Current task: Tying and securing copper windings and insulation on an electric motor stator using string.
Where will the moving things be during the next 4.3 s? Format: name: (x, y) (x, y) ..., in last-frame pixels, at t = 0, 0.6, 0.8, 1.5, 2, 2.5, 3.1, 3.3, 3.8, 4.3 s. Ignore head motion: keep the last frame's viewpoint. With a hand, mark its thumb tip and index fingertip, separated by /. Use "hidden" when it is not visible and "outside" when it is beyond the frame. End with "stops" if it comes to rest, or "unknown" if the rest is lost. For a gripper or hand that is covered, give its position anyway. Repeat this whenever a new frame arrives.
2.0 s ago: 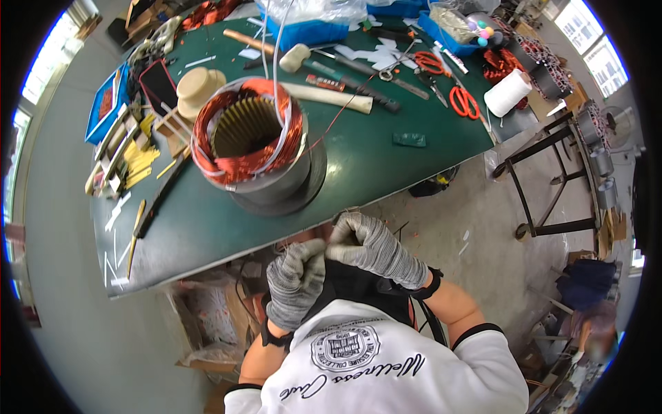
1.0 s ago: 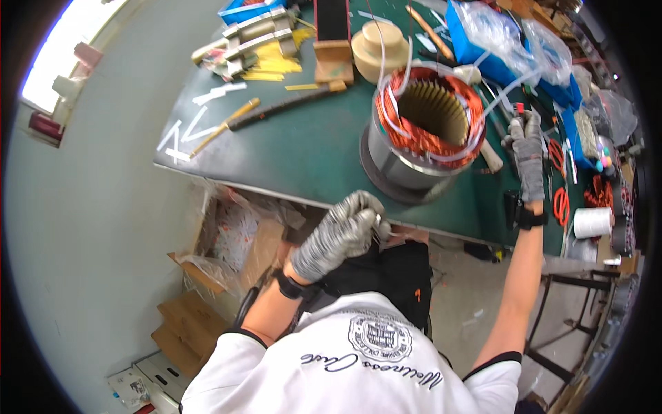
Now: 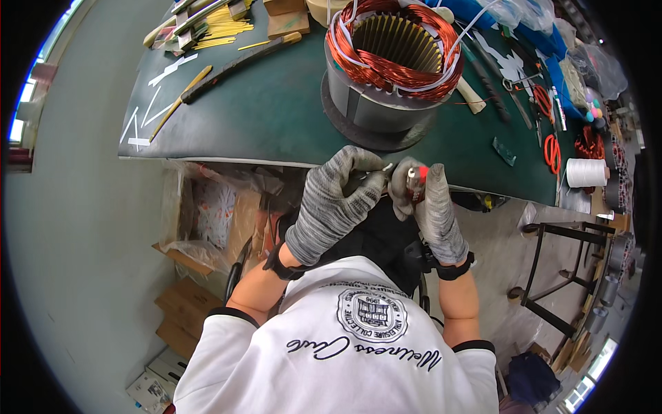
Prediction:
red lighter: (416, 180) (397, 179) (395, 178) (414, 171) (470, 83) stops
white binding string: (386, 169) (387, 170) (384, 170) (391, 173) (351, 175) (396, 144) (407, 162) (417, 151) (397, 190) (430, 173)
left hand: (378, 178)/(378, 169) (375, 177)/(377, 167) (376, 174)/(379, 165) (379, 176)/(381, 166) (299, 162)/(316, 142) (425, 239)/(443, 179) (317, 37)/(337, 24) (323, 54)/(324, 31) (390, 112)/(411, 99) (401, 98)/(391, 75)
right hand: (431, 160)/(402, 196) (409, 158)/(393, 190) (405, 157)/(393, 192) (414, 163)/(394, 175) (446, 161)/(449, 140) (383, 213)/(395, 183) (442, 140)/(431, 138) (468, 116)/(451, 113) (427, 135)/(428, 113) (467, 91)/(458, 77)

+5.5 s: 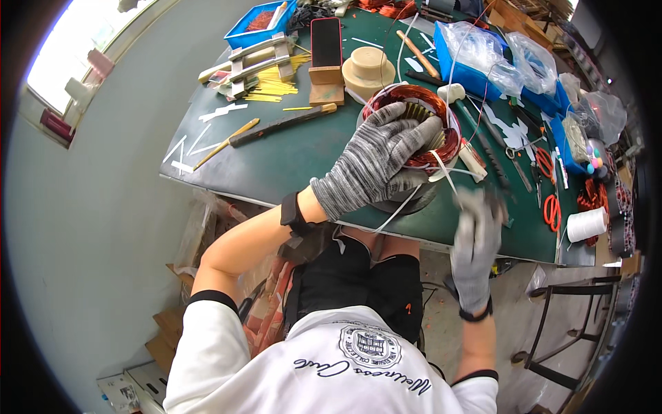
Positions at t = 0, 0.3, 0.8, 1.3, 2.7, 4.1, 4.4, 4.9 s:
white binding string: (447, 178) (450, 239) (409, 201) (401, 208) (422, 197) (427, 217) (426, 215) (409, 221)
left hand: (424, 183)/(437, 131) (421, 178)/(429, 140) (417, 176)/(415, 163) (399, 185)/(410, 174) (417, 194)/(423, 184) (422, 199)/(422, 196) (411, 203)/(413, 194) (383, 187)/(384, 164)
right hand: (462, 218)/(459, 196) (470, 344)/(472, 341) (430, 198)/(438, 190) (407, 225)/(394, 232) (426, 192)/(425, 181) (446, 262)/(443, 250) (470, 188)/(463, 171) (455, 201)/(446, 191)

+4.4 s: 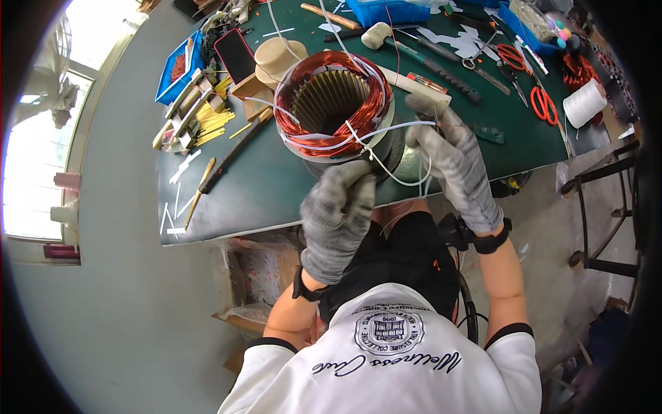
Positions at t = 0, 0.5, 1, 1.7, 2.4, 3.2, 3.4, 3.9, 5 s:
white binding string: (395, 178) (383, 190) (393, 188) (396, 201) (322, 187) stops
left hand: (367, 177)/(363, 168) (335, 172)/(318, 153) (324, 175)/(310, 156) (304, 172)/(282, 150) (326, 157)/(299, 115) (340, 167)/(316, 132) (342, 145)/(336, 134) (266, 116)/(273, 99) (270, 139)/(264, 122)
right hand: (424, 132)/(411, 114) (415, 153)/(402, 145) (413, 166)/(407, 151) (512, 189)/(516, 184) (496, 92)/(495, 85) (446, 38)/(446, 34) (442, 42)/(446, 37) (447, 47)/(450, 41) (428, 38)/(436, 30)

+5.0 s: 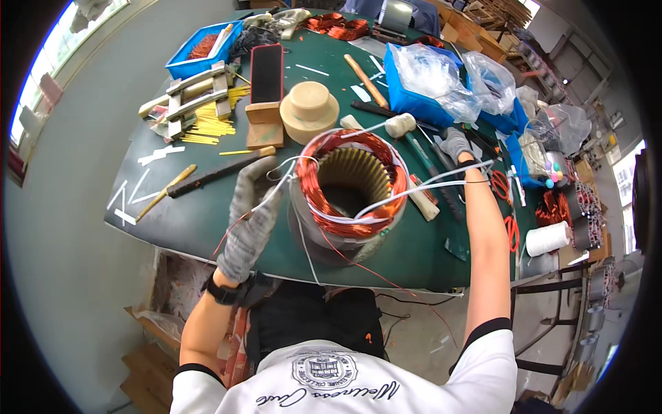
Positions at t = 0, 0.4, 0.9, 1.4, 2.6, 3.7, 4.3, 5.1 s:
motor stator with copper windings: (346, 191) (346, 191) (346, 191) (346, 191) (346, 191) (360, 185) (353, 195) (356, 191)
white insulation paper piece: hidden hidden (460, 152) (474, 234) (305, 205) (343, 188) (310, 195) hidden
left hand: (274, 186)/(275, 165) (265, 263)/(266, 251) (290, 267)/(301, 257) (324, 289)/(338, 286) (291, 215)/(290, 209) (317, 194)/(321, 185) (304, 210)/(296, 210) (329, 186)/(318, 177)
right hand: (435, 139)/(445, 135) (443, 153)/(436, 135) (457, 160)/(461, 139) (469, 250)/(478, 214) (427, 172)/(409, 156) (354, 134)/(337, 129) (366, 140)/(341, 134) (371, 145)/(347, 136)

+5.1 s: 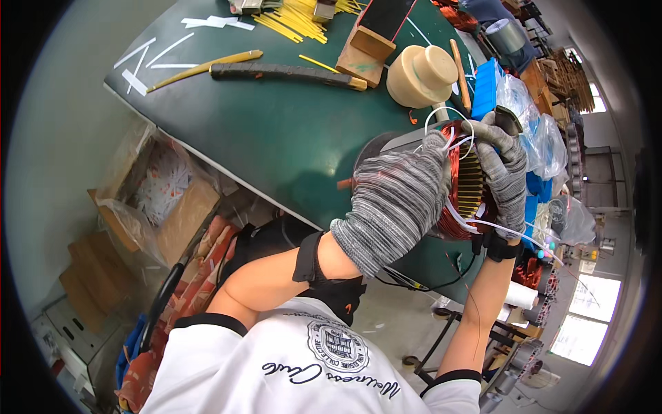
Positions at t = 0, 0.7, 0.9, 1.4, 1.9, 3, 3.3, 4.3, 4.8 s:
motor stator with copper windings: (440, 181) (441, 181) (447, 183) (442, 182) (442, 183) (440, 177) (422, 164) (425, 170) (432, 176)
left hand: (445, 172)/(436, 156) (438, 163)/(435, 158) (438, 146)/(428, 130) (440, 138)/(438, 120) (440, 130)/(442, 127) (439, 113)/(445, 101) (428, 110)/(442, 89) (382, 79)/(417, 82) (421, 100)/(414, 85)
right hand: (480, 154)/(467, 132) (478, 149)/(466, 128) (478, 151)/(470, 132) (480, 150)/(471, 133) (481, 148)/(473, 130) (470, 113)/(457, 92) (454, 86)/(434, 81) (442, 98)/(436, 78) (457, 114)/(454, 99)

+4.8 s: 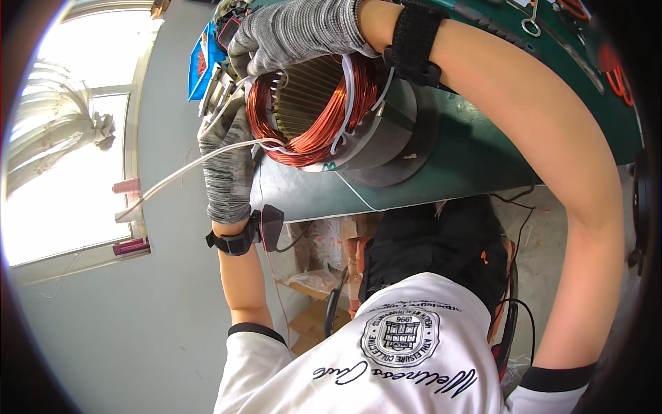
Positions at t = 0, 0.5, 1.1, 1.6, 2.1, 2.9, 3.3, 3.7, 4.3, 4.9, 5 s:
white insulation paper piece: hidden hidden hidden hidden hidden hidden hidden (272, 169) (295, 169) (308, 168) (309, 165)
left hand: (246, 110)/(249, 99) (241, 98)/(240, 82) (240, 134)/(245, 125) (243, 128)/(248, 115) (260, 137)/(241, 106) (266, 142)/(244, 126) (263, 138)/(274, 131) (247, 172)/(263, 148) (301, 180)/(300, 175) (308, 174)/(303, 169) (307, 170)/(304, 166)
right hand: (265, 68)/(261, 61) (268, 76)/(264, 70) (266, 78)/(263, 73) (261, 83)/(259, 77) (258, 85)/(255, 81) (223, 44)/(211, 31) (587, 49)/(579, 44) (556, 59)/(552, 48) outside outside unknown

